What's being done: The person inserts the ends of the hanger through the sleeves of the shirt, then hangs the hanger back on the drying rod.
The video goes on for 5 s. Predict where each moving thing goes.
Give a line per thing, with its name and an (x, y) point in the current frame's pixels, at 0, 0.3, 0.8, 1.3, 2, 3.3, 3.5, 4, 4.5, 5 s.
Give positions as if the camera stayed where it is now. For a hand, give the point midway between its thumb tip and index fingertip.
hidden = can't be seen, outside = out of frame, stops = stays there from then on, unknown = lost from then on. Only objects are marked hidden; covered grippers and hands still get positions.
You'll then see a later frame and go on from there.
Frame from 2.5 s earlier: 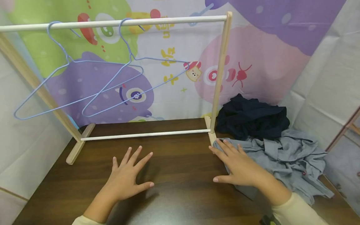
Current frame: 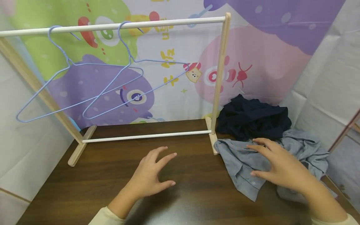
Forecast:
grey shirt: (264, 164) (264, 164) (264, 164) (264, 164) (264, 164) (278, 171) (276, 170) (272, 176) (267, 176) (258, 176)
left hand: (174, 166) (179, 166) (188, 166) (199, 164) (217, 162) (239, 165) (239, 166) (234, 165) (228, 161) (223, 159)
right hand: (243, 159) (253, 157) (265, 155) (280, 154) (292, 150) (282, 153) (282, 154) (275, 158) (269, 157) (265, 155)

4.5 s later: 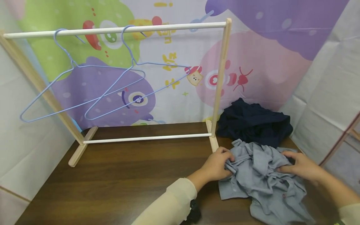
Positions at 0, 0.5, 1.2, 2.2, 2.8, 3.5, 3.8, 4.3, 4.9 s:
grey shirt: (264, 178) (257, 176) (246, 177) (219, 177) (205, 174) (192, 166) (192, 164) (191, 166) (189, 167)
left hand: (228, 164) (223, 162) (210, 163) (186, 167) (174, 166) (162, 159) (161, 157) (160, 160) (157, 156)
right hand: (270, 161) (265, 159) (251, 159) (225, 156) (211, 152) (197, 144) (194, 142) (192, 143) (198, 140)

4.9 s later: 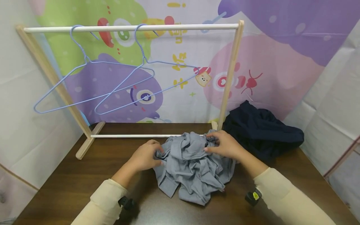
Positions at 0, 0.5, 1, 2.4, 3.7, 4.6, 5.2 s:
grey shirt: (194, 166) (193, 166) (191, 165) (193, 169) (197, 163) (192, 155) (186, 153)
left hand: (162, 155) (172, 146) (175, 132) (188, 120) (182, 148) (164, 120) (150, 109)
right hand: (203, 141) (203, 154) (199, 166) (193, 138) (229, 108) (232, 113) (220, 130)

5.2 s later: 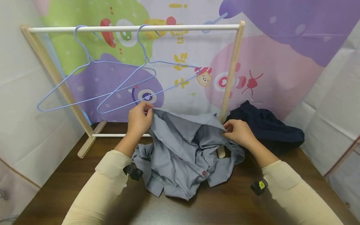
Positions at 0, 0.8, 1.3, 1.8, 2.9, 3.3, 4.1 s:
grey shirt: (187, 152) (186, 153) (186, 160) stops
left hand: (152, 109) (146, 115) (145, 138) (144, 141) (91, 116) (72, 98) (65, 85)
right hand: (221, 130) (233, 116) (223, 129) (221, 125) (222, 127) stops

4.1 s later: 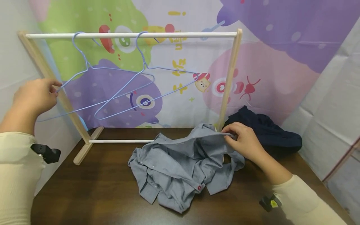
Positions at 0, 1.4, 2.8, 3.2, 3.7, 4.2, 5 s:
light blue wire hanger: (93, 86) (85, 88) (93, 136) (94, 140) (107, 140) (122, 141) (146, 145)
left hand: (63, 91) (50, 94) (62, 148) (65, 151) (76, 147) (91, 143) (113, 154)

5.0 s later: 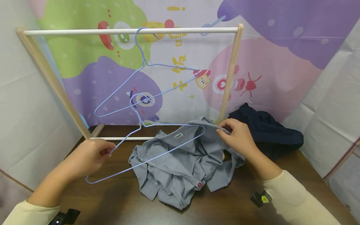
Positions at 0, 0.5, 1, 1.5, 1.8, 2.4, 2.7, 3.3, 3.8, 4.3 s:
light blue wire hanger: (146, 142) (156, 143) (174, 140) (181, 139) (182, 140) (187, 138) (188, 138) (189, 139) (191, 139) (193, 138)
left hand: (113, 152) (127, 153) (143, 147) (151, 144) (153, 145) (156, 145) (157, 146) (160, 148) (163, 147) (150, 142)
right hand: (215, 129) (206, 133) (197, 141) (195, 149) (195, 147) (197, 127) (197, 127) (199, 127) (201, 125) (204, 125)

